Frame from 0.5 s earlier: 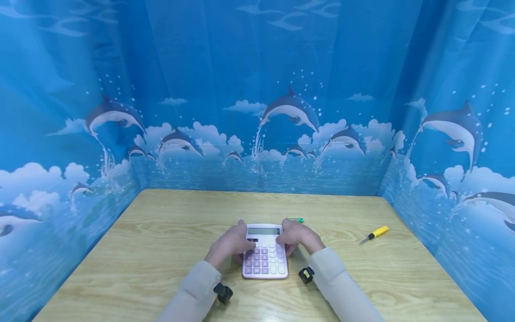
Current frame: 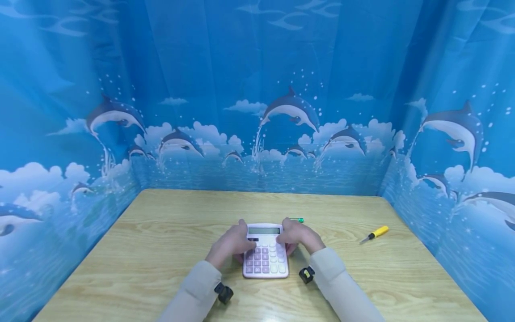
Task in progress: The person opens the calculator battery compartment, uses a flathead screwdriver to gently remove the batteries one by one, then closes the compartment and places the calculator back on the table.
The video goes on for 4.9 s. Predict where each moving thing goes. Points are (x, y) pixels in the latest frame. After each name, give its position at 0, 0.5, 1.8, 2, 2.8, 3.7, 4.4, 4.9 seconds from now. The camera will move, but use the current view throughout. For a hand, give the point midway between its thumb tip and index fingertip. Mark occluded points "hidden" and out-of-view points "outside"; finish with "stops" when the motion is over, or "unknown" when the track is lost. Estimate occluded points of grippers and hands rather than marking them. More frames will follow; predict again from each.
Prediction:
pink and white calculator: (266, 250) (266, 251) (265, 251) (265, 251) (265, 251) (261, 245) (257, 241) (256, 239)
left hand: (247, 233) (247, 233) (247, 233) (247, 233) (248, 243) (243, 235) (241, 232) (239, 229)
right hand: (280, 239) (279, 239) (279, 238) (279, 238) (279, 245) (274, 240) (270, 236) (269, 234)

